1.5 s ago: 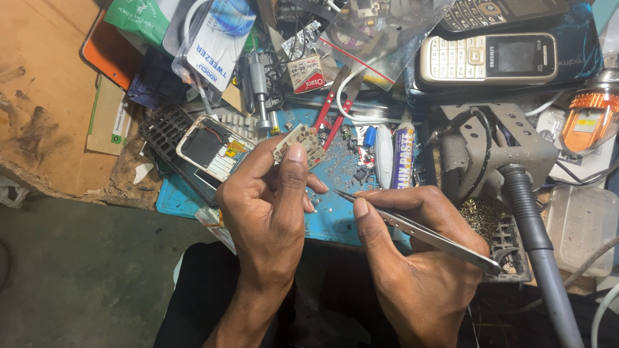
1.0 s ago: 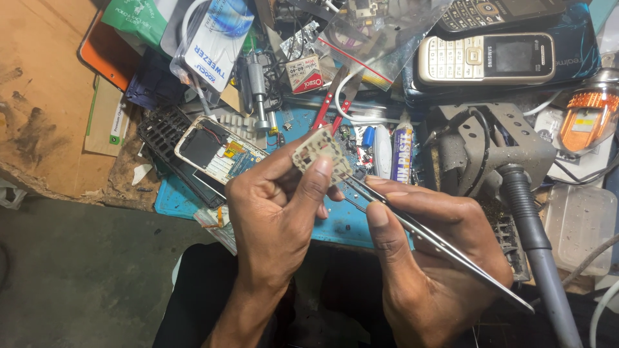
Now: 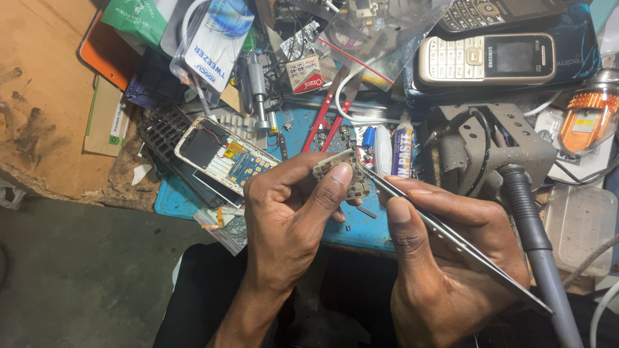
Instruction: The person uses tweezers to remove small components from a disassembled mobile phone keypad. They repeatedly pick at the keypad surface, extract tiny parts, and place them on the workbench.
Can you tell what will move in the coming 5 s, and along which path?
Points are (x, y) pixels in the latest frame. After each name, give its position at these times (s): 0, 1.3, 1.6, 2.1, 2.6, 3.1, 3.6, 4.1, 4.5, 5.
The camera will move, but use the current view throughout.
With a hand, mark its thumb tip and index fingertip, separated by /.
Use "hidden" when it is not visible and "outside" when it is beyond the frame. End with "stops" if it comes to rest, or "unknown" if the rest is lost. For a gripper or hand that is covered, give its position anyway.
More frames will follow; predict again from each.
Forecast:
translucent beige phone keypad: (343, 174) (345, 177) (343, 176) (344, 177) (344, 177) (345, 178) (291, 150) (298, 146) (300, 148) (312, 152)
metal tweezers: (453, 238) (456, 234) (456, 234) (456, 232) (452, 226) (454, 227) (438, 235) (394, 225) (391, 226) (400, 227)
left hand: (347, 169)/(355, 165) (349, 175)/(357, 167) (344, 170)/(355, 163) (346, 170)/(355, 159) (347, 171)/(356, 159) (348, 172)/(357, 161) (290, 145)/(301, 140) (293, 146)/(304, 137) (295, 147)/(310, 142) (308, 151)/(320, 139)
right hand: (401, 199)/(421, 198) (403, 196)/(424, 196) (405, 197)/(426, 197) (407, 195)/(425, 198) (406, 196)/(420, 198) (408, 197)/(423, 199) (383, 202)/(397, 199) (348, 209)/(352, 199) stops

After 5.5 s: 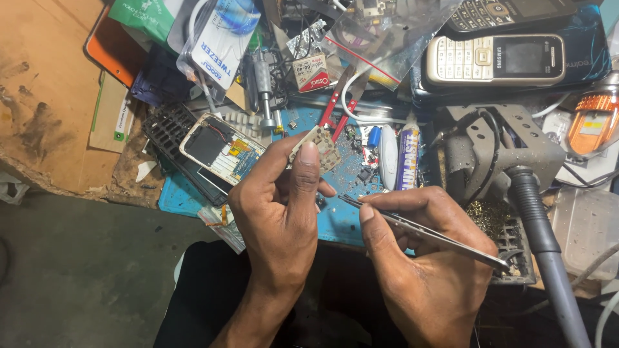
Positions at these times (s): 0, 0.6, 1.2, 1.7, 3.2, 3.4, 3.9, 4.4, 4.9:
translucent beige phone keypad: (317, 151) (321, 152) (318, 153) (316, 152) (317, 155) (325, 158) (354, 175) (359, 177) (366, 177)
metal tweezers: (424, 231) (431, 231) (438, 234) (430, 233) (421, 230) (447, 240) (457, 246) (457, 239) (466, 240)
left hand: (314, 151)/(322, 138) (319, 151)/(329, 139) (315, 152)/(325, 140) (312, 153)/(321, 138) (315, 153)/(323, 141) (320, 153)/(334, 143) (320, 158)/(367, 187) (284, 155)/(362, 159) (315, 149)/(309, 138)
right hand: (369, 209)/(374, 203) (375, 205)/(383, 205) (377, 202)/(388, 202) (373, 208)/(381, 205) (368, 207)/(371, 197) (389, 203)/(406, 198) (400, 203)/(423, 198) (404, 203)/(425, 202) (417, 203)/(441, 202)

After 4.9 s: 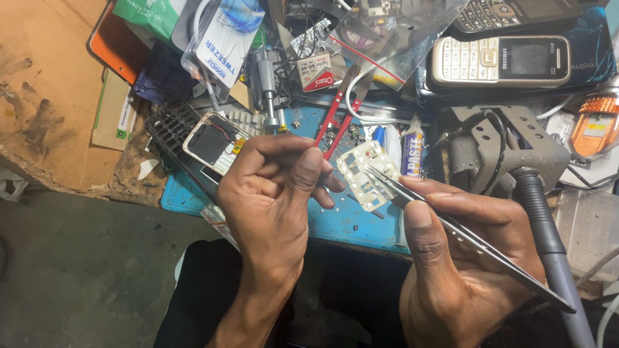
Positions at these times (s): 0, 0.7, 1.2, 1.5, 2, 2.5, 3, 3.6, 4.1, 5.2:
translucent beige phone keypad: (368, 175) (356, 167) (337, 166) (340, 175) (343, 179) (342, 180) (342, 183) (317, 164) (296, 154) (319, 158)
metal tweezers: (468, 238) (450, 235) (450, 235) (455, 238) (458, 235) (458, 234) (455, 232) (460, 233) (407, 228) (464, 252)
left hand: (317, 147)/(311, 136) (353, 177)/(337, 126) (333, 162)/(342, 145) (347, 166)/(354, 157) (351, 169)/(361, 161) (350, 170)/(360, 160) (353, 172)/(360, 163) (322, 156)/(334, 148) (300, 157)/(302, 135) (250, 156)/(312, 130)
right hand: (419, 201)/(443, 200) (395, 204)/(417, 196) (396, 205)/(415, 198) (405, 206)/(426, 202) (407, 203)/(431, 199) (409, 202)/(432, 198) (405, 199)/(423, 201) (404, 199)/(421, 201) (356, 209)/(364, 191) (431, 205)/(395, 197)

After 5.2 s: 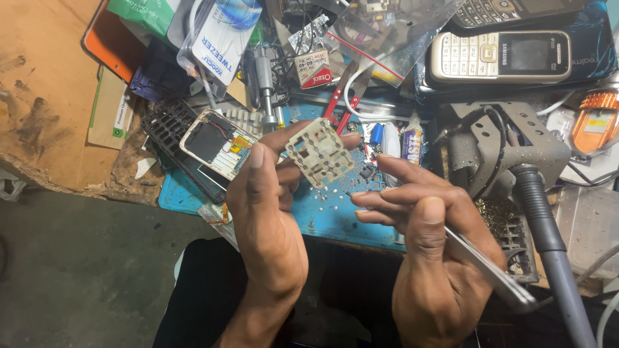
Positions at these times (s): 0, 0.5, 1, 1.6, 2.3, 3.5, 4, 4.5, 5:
translucent beige phone keypad: (320, 153) (361, 179) (413, 180) (401, 173) (401, 171) (387, 171) (376, 165) (336, 137) (346, 139)
metal tweezers: (468, 249) (459, 238) (514, 265) (498, 257) (466, 265) (465, 258) (458, 255) (446, 247) (426, 227)
left hand: (250, 151)/(313, 125) (278, 160)/(360, 157) (308, 148)/(292, 142) (285, 143)/(227, 82) (195, 137)/(326, 95) (320, 186)/(301, 126) (313, 171)/(302, 125) (307, 153)/(274, 120) (324, 156)/(285, 124)
right hand: (434, 202)/(398, 193) (389, 199)/(397, 172) (440, 210)/(440, 204) (427, 199)/(426, 193) (419, 197)/(418, 185) (408, 196)/(408, 185) (399, 198)/(399, 183) (503, 246)/(443, 150) (418, 223)/(405, 210)

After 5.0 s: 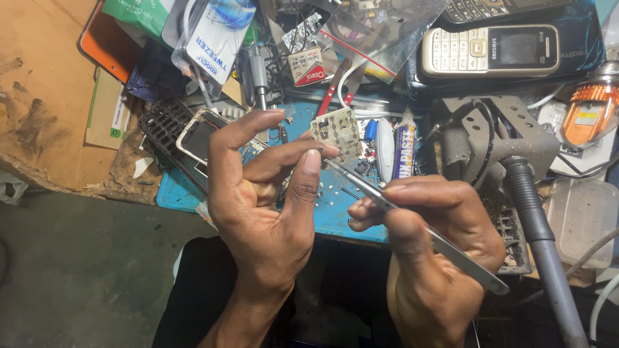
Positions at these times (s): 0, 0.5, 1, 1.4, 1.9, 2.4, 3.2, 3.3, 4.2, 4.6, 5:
translucent beige phone keypad: (337, 136) (340, 136) (348, 141) (348, 142) (348, 143) (354, 142) (315, 118) (325, 116) (351, 129) (349, 130) (342, 130)
metal tweezers: (416, 222) (414, 220) (421, 217) (421, 216) (423, 216) (429, 216) (397, 236) (397, 236) (409, 239) (415, 236) (420, 240)
left hand: (315, 154)/(275, 123) (317, 156)/(277, 125) (327, 159)/(284, 126) (328, 161)/(285, 127) (328, 160)/(285, 128) (333, 161)/(288, 125) (291, 157)/(249, 110) (302, 178)/(264, 112) (342, 191)/(313, 107) (339, 194)/(317, 107) (343, 180)/(308, 114)
right hand: (408, 219)/(397, 206) (384, 207)/(397, 189) (395, 200)/(396, 195) (398, 198)/(399, 191) (401, 196)/(399, 198) (405, 196)/(406, 192) (356, 217)/(358, 211) (351, 211)/(353, 207) (363, 216)/(366, 217) (371, 213)/(374, 214) (379, 217)/(388, 217)

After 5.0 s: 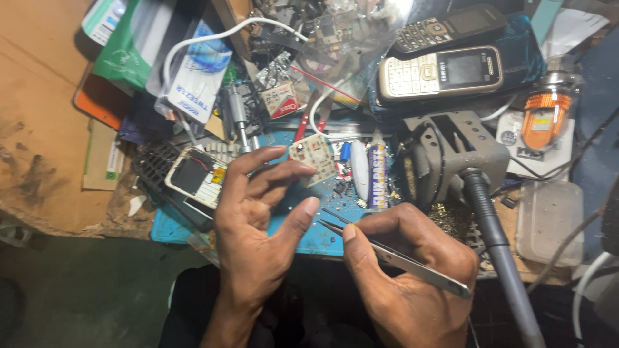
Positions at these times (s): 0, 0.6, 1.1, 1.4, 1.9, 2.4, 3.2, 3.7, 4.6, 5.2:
translucent beige phone keypad: (313, 159) (317, 160) (329, 164) (327, 165) (327, 167) (323, 174) (324, 181) (327, 185) (325, 190) (342, 215)
metal tweezers: (393, 255) (395, 255) (396, 255) (398, 256) (398, 255) (406, 261) (401, 260) (401, 267) (424, 266) (420, 283)
left hand: (319, 205)/(281, 148) (316, 214)/(288, 151) (329, 231)/(307, 156) (324, 228)/(308, 153) (322, 222)/(299, 154) (311, 212)/(286, 157) (318, 211)/(287, 162) (319, 211)/(286, 165) (307, 211)/(282, 165) (299, 221)/(287, 176)
right hand: (354, 237)/(362, 235) (358, 233)/(361, 236) (360, 232)/(366, 237) (361, 232)/(366, 237) (362, 231)/(365, 236) (370, 229)/(374, 232) (368, 227)/(364, 224) (345, 234)/(352, 221) (379, 218)/(379, 203) (362, 230)/(373, 216)

